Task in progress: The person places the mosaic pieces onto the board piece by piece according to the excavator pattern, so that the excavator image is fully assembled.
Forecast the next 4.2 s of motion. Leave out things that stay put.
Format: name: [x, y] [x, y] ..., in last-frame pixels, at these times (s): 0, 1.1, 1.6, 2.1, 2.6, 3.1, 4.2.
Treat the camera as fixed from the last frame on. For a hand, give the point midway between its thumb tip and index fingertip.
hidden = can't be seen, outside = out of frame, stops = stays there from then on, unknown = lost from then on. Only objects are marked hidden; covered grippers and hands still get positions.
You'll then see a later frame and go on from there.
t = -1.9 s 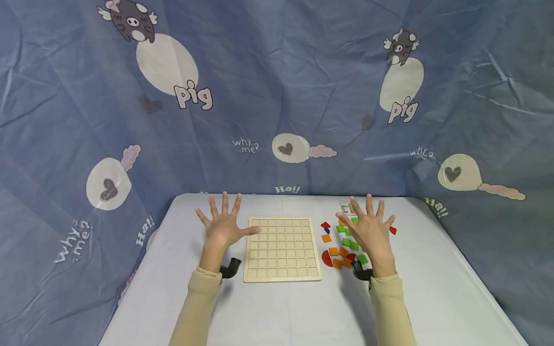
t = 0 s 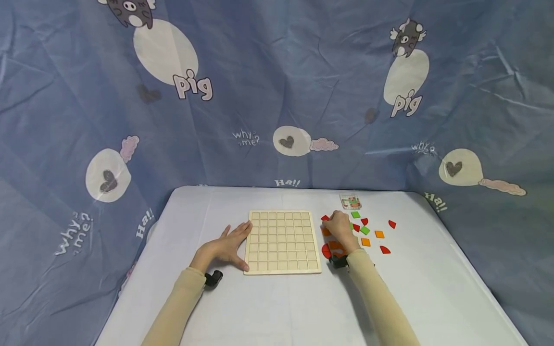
small blue mosaic piece: hidden [327, 222] [315, 225] [309, 227] stops
right hand: [322, 224] [319, 224] [309, 226] [301, 230] [302, 229] [302, 230] [318, 229]

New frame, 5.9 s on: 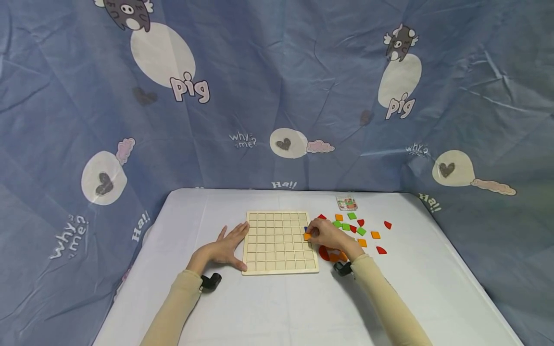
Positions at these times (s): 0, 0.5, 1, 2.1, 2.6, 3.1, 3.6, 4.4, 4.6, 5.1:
green square tile: [338, 224] [338, 224] [338, 224] [336, 223] [335, 224] [312, 225] [297, 229] stops
right hand: [301, 238] [300, 238] [302, 237] [330, 224] [329, 225] [307, 226] [291, 230] [290, 231] [289, 231] [309, 217]

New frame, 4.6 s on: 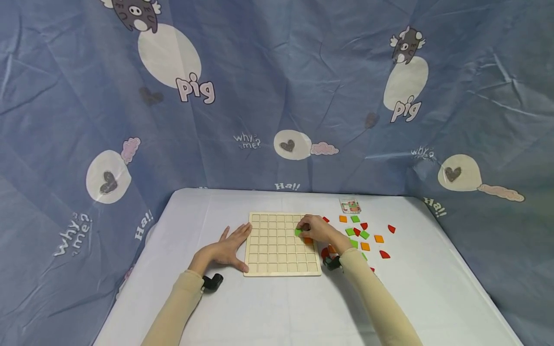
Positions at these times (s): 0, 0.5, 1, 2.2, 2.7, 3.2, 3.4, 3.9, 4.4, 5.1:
green square tile: [356, 219] [356, 219] [355, 219] [328, 224] [300, 241] stops
right hand: [292, 233] [312, 219] [349, 216] [321, 226] [294, 241] [293, 240] [292, 240] [310, 231] [355, 232] [359, 237]

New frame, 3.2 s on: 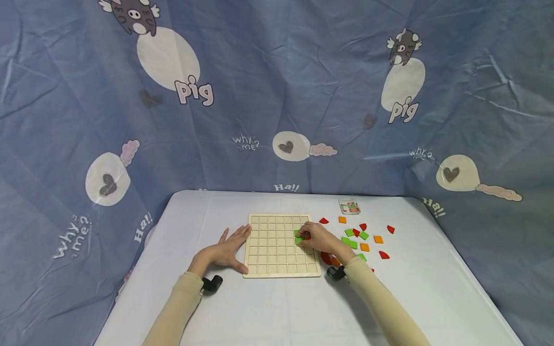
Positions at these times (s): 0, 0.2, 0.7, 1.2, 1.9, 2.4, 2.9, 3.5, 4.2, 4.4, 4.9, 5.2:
green square tile: [364, 235] [364, 235] [364, 235] [364, 235] [365, 235] [341, 231] [296, 238] [289, 240] stops
right hand: [292, 241] [292, 241] [309, 232] [354, 233] [358, 238] [335, 232] [291, 239] [283, 242] stops

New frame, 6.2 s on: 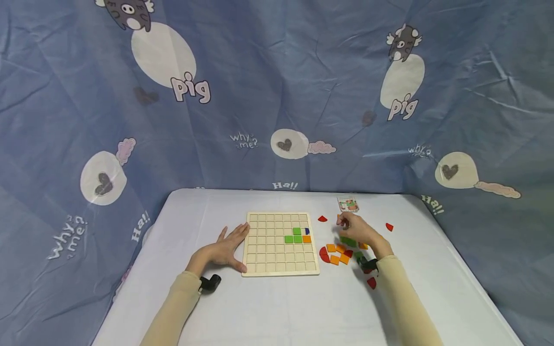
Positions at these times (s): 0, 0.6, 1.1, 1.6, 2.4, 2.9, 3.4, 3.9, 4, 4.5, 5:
green square tile: [348, 230] [348, 230] [341, 228] [295, 235] [279, 240] stops
green square tile: [345, 239] [345, 239] [345, 239] [345, 239] [345, 239] [345, 239] [344, 238] [343, 238] [344, 238] [332, 232] [290, 230]
right hand: [332, 228] [340, 231] [334, 230] [289, 236] [273, 240] [284, 235] [333, 234] [336, 238] [337, 239] [324, 233] [283, 231]

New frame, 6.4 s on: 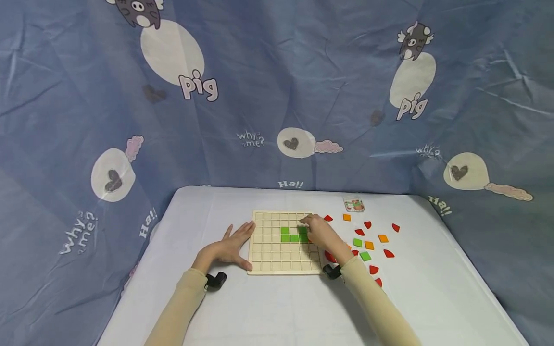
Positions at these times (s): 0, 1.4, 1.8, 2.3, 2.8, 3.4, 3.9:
right hand: [299, 225] [306, 227] [322, 215] [324, 221] [327, 217] [325, 223] [319, 224]

